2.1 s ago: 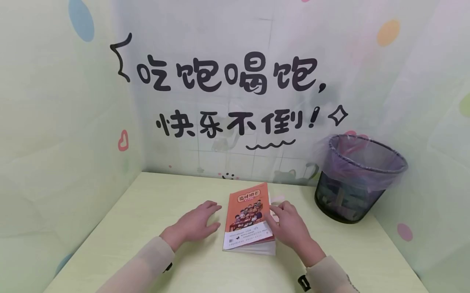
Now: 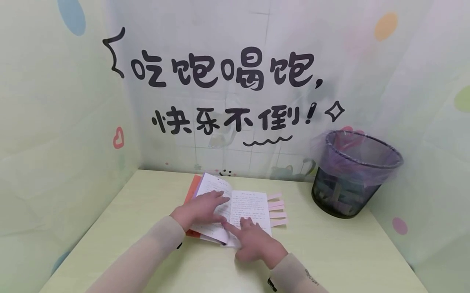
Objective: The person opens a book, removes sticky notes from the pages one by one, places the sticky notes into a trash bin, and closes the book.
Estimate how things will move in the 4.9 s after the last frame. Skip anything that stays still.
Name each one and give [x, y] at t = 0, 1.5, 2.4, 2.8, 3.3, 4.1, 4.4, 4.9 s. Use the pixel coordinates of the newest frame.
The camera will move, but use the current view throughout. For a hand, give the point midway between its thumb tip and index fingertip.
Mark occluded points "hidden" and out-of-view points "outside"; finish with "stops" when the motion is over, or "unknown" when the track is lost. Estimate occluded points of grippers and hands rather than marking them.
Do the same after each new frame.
right hand: [225, 235] [246, 220] [260, 218] [258, 212] [250, 197] [220, 215] [215, 221] [208, 227]

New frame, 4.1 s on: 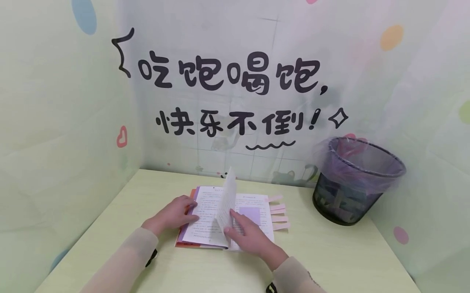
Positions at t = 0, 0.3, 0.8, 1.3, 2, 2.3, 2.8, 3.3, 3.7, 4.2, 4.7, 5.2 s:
purple square sticky note: [250, 216] [250, 216] [250, 216] [250, 216] [250, 216] [250, 216] [250, 216] [248, 215] [247, 213] [247, 212] [250, 217] [281, 187]
left hand: [192, 212] [190, 211] [193, 197] [220, 205] [223, 214] [225, 217] stops
right hand: [221, 217] [216, 224] [209, 230] [209, 231] [222, 227] [238, 217] [245, 217] [242, 212] [247, 218] [250, 220] [255, 224] [284, 197]

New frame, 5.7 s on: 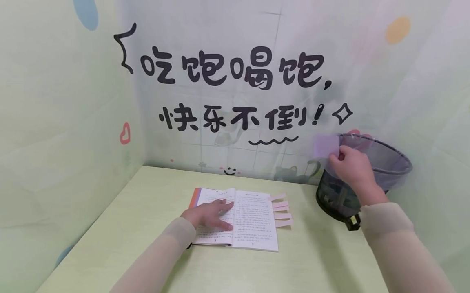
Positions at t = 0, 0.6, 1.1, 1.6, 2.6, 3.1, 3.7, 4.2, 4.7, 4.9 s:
purple square sticky note: [326, 146] [369, 156] hidden hidden hidden hidden hidden hidden hidden hidden
pink sticky tab strip: [278, 196] [278, 196] [278, 196] [278, 196] [278, 196] [278, 196] [278, 193] [282, 191] [287, 171] [289, 168]
right hand: [329, 159] [373, 153] [346, 148] [305, 162] [280, 187] [275, 192] [278, 196] [284, 191] [288, 172] [291, 166]

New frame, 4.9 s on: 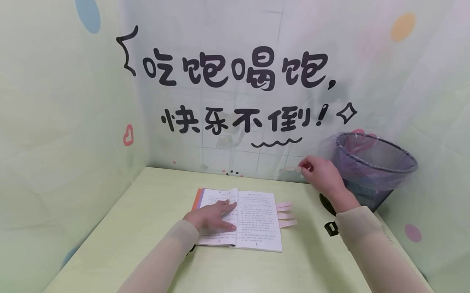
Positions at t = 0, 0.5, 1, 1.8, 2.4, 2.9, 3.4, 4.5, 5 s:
pink sticky tab strip: [292, 168] [327, 145] [366, 149] hidden hidden hidden hidden hidden hidden
right hand: [295, 168] [331, 146] [372, 152] [328, 156] [287, 191] [269, 222] [268, 221] [261, 202] [250, 208]

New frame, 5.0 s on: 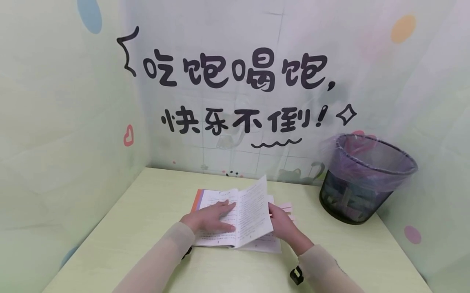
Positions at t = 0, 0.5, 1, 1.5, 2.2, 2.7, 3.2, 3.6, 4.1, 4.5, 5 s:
left hand: [229, 215] [219, 208] [200, 212] [203, 196] [231, 215] stops
right hand: [250, 209] [238, 209] [226, 213] [219, 219] unknown

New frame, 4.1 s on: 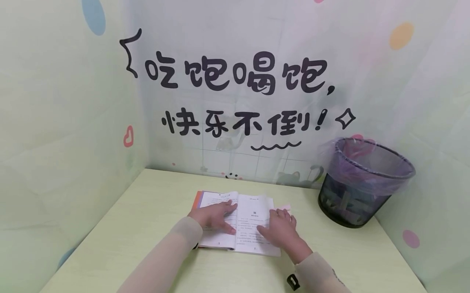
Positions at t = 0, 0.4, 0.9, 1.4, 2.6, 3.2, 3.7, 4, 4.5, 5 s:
right hand: [259, 219] [245, 211] [247, 219] [233, 217] [213, 229] [220, 229] [250, 217] [248, 220] [246, 220] [245, 224]

